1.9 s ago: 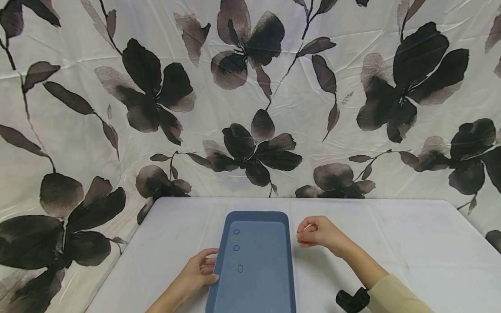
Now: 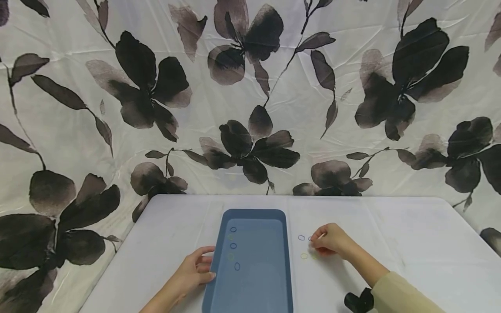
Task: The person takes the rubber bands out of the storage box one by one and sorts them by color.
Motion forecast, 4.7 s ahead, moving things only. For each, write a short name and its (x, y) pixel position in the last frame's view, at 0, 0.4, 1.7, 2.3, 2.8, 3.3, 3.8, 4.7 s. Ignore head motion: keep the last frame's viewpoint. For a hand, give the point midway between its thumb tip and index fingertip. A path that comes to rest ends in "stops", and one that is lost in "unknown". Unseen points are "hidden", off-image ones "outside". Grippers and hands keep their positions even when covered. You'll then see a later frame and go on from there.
blue rubber band: (233, 230) (233, 230) (233, 230) (233, 231) (234, 233) (235, 227) (241, 222) (256, 224)
right hand: (303, 242) (282, 225) (232, 226) (226, 226) (228, 231) (229, 226) (233, 223) (250, 224)

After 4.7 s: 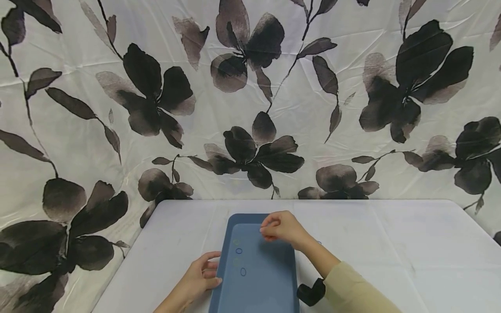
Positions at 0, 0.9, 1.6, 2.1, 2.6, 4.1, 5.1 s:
blue rubber band: (261, 229) (294, 227) (314, 231) (324, 237) (326, 244) stops
right hand: (254, 229) (287, 225) (305, 230) (315, 237) (318, 242) (282, 217) (238, 237)

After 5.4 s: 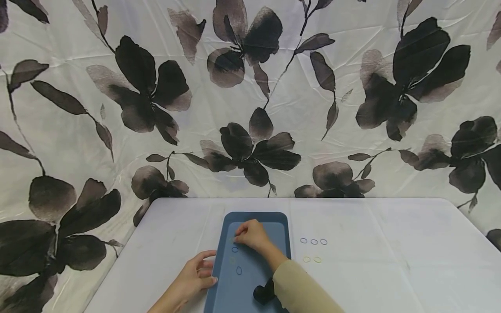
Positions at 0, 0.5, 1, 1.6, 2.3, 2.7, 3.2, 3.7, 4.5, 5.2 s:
yellow rubber band: (233, 241) (232, 243) (233, 241) (236, 236) (255, 234) (271, 236) (289, 238) (308, 237) (325, 251) (326, 260)
right hand: (229, 236) (226, 241) (228, 238) (230, 233) (250, 231) (265, 234) (282, 236) (301, 234) (317, 247) (316, 256)

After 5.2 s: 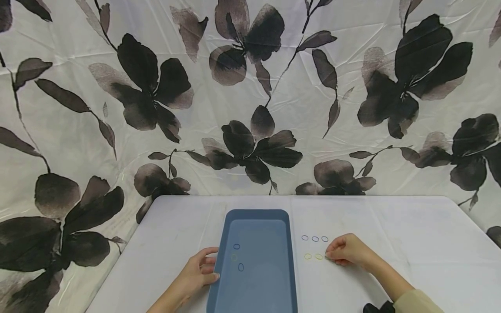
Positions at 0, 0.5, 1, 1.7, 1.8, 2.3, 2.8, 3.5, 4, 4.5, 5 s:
right hand: (317, 253) (318, 254) (317, 244) (297, 231) (294, 230) (277, 229) (258, 235) (238, 243) (232, 243) stops

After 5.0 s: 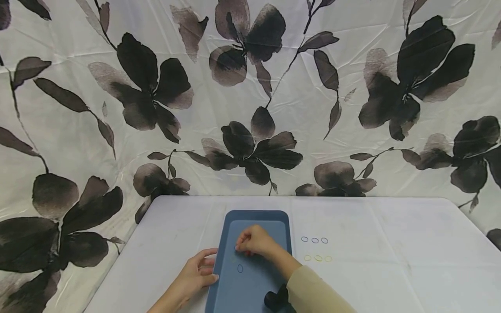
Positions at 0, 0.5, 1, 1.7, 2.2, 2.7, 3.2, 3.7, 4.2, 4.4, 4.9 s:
blue rubber band: (236, 249) (243, 244) (257, 240) (279, 232) (299, 230) (312, 234) (323, 236) (333, 240) stops
right hand: (231, 247) (235, 244) (250, 238) (272, 231) (291, 228) (303, 230) (315, 234) (323, 239) (324, 239) (323, 239) (322, 232)

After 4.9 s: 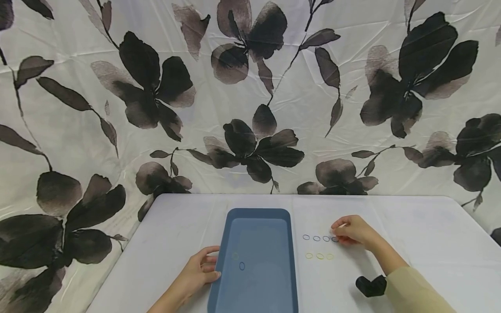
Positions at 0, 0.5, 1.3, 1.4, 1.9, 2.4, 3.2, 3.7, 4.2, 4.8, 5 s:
blue rubber band: (242, 265) (242, 265) (242, 265) (242, 265) (242, 265) (242, 265) (240, 267) (239, 265) (245, 255) (252, 244) (253, 243)
right hand: (323, 230) (306, 222) (272, 224) (268, 226) (252, 238) (239, 257) (234, 267) (233, 265) (239, 257) (245, 246) (246, 245)

